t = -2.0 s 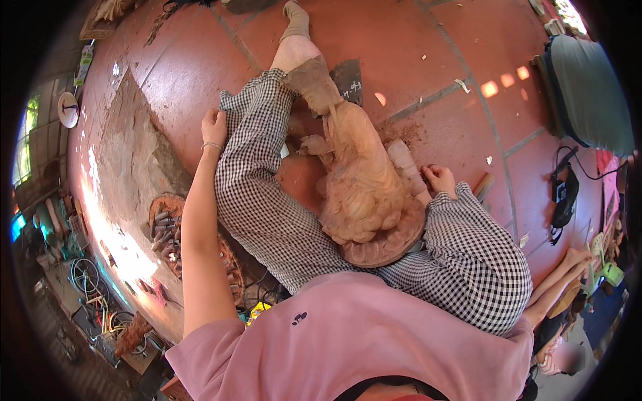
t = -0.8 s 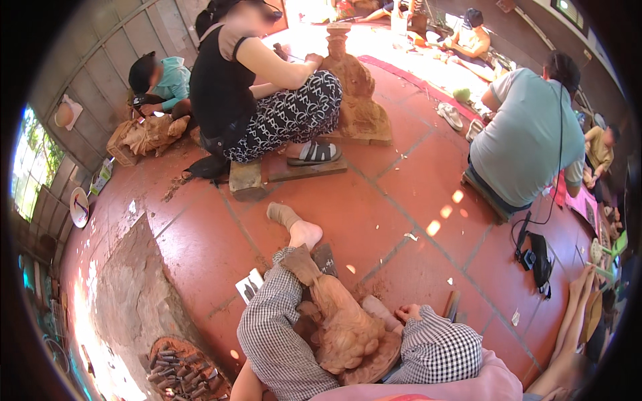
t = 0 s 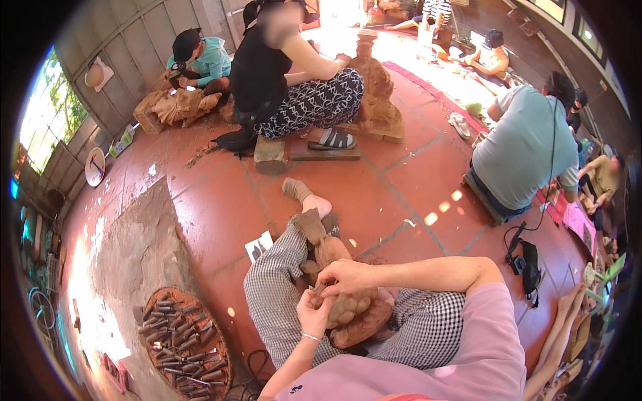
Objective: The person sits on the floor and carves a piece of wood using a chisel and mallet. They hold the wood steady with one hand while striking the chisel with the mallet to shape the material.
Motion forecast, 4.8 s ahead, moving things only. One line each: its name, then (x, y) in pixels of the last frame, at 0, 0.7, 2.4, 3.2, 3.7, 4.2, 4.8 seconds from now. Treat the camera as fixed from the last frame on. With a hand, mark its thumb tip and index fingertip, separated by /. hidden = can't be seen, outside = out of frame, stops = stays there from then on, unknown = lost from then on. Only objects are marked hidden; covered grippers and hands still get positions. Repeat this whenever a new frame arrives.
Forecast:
small brown piece of sandpaper: (317, 296) (338, 299) hidden hidden hidden hidden hidden
left hand: (331, 294)/(325, 292) (341, 298)/(334, 298) (318, 257)/(307, 243) (315, 257)/(305, 243) (316, 257)/(307, 243) (316, 259)/(305, 244) (321, 262)/(310, 247)
right hand: (326, 297)/(323, 288) (344, 294)/(344, 289) (328, 309)/(328, 305) (327, 294)/(321, 289) (328, 299)/(325, 296) (328, 300)/(327, 296) (335, 299)/(332, 296)

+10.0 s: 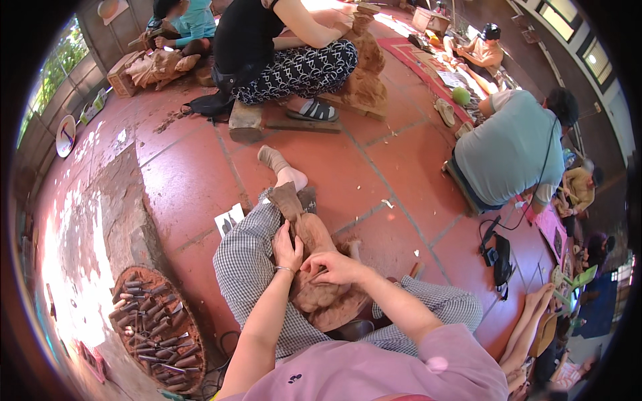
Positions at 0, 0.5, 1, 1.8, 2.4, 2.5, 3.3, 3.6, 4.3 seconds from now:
small brown piece of sandpaper: (312, 272) (312, 275) hidden hidden hidden hidden hidden hidden (331, 266)
right hand: (313, 282)/(318, 274) (313, 282)/(318, 275) (308, 281)/(308, 275) (307, 276)/(304, 273) (314, 279)/(308, 274) (311, 278)/(305, 272) (313, 275)/(310, 272) (315, 272)/(311, 270) (334, 272)/(335, 267)

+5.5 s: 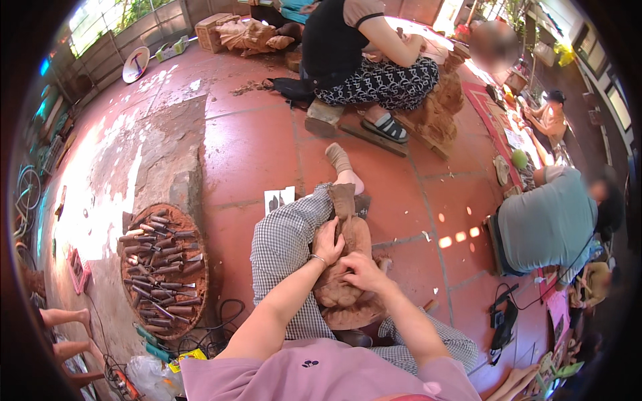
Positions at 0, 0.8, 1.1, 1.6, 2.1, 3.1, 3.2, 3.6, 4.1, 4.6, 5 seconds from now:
left hand: (341, 235)/(336, 217) (340, 237)/(335, 218) (339, 237)/(335, 218) (339, 236)/(334, 218) (340, 236)/(335, 218) (333, 233)/(331, 216) (330, 231)/(329, 219) (340, 264)/(346, 249) (338, 273)/(341, 266) (337, 273)/(344, 264) (342, 269)/(344, 265)
right hand: (344, 274)/(343, 272) (349, 280)/(351, 275) (347, 279)/(348, 274) (344, 280)/(346, 275) (340, 278)/(341, 273) (346, 277)/(352, 273) (348, 277)/(352, 272) (337, 271)/(343, 266) (343, 274)/(345, 258) (357, 265)/(360, 253) (361, 264)/(362, 265)

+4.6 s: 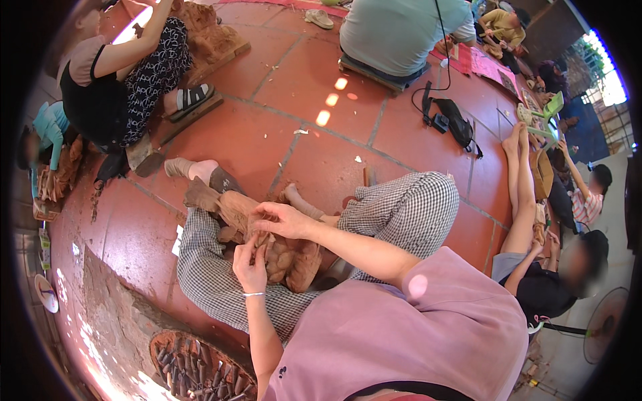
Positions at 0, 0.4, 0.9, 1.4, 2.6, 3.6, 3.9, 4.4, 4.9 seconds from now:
small brown piece of sandpaper: (259, 239) (261, 236) (263, 233) (263, 233) (268, 226) (269, 230) (268, 233) (266, 224) (271, 227)
left hand: (259, 249)/(254, 238) (257, 243)/(255, 238) (257, 236)/(253, 232) (256, 237)/(255, 234) (262, 233)/(258, 233) stops
right hand: (258, 229)/(253, 217) (261, 225)/(265, 223) (264, 222)/(265, 219) (265, 222)/(267, 219) (272, 214)/(272, 213) (271, 216)/(272, 216) (268, 217)/(269, 217) (269, 211)/(268, 210) (270, 211)/(270, 210)

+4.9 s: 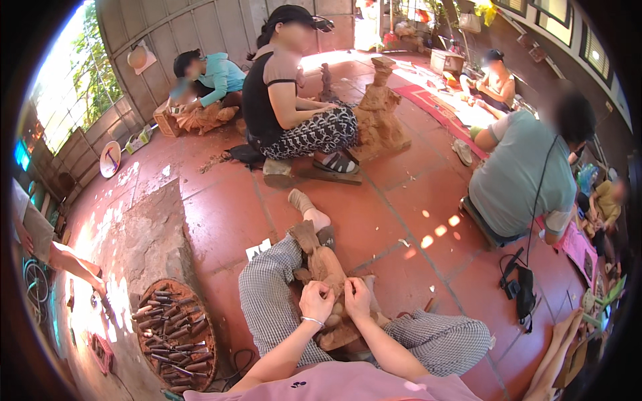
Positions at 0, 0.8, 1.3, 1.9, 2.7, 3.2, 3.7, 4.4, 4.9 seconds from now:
small brown piece of sandpaper: (339, 292) (339, 289) (339, 290) (338, 286) (338, 290) (309, 290) (324, 300) (327, 296) (314, 295)
left hand: (330, 289)/(326, 290) (331, 286)/(326, 286) (331, 289)/(326, 290) (329, 283)/(324, 284) (331, 289)/(325, 289) (306, 286)/(312, 287) (324, 302)/(321, 299) (324, 297)/(321, 296) (316, 293)/(311, 294)
right hand: (347, 281)/(347, 281) (347, 282)/(347, 281) (348, 283)/(348, 282) (345, 282)/(346, 281) (347, 283)/(347, 282) (350, 281)/(348, 281) (350, 283)/(349, 282) (348, 284)/(349, 283) (531, 222)/(528, 222)

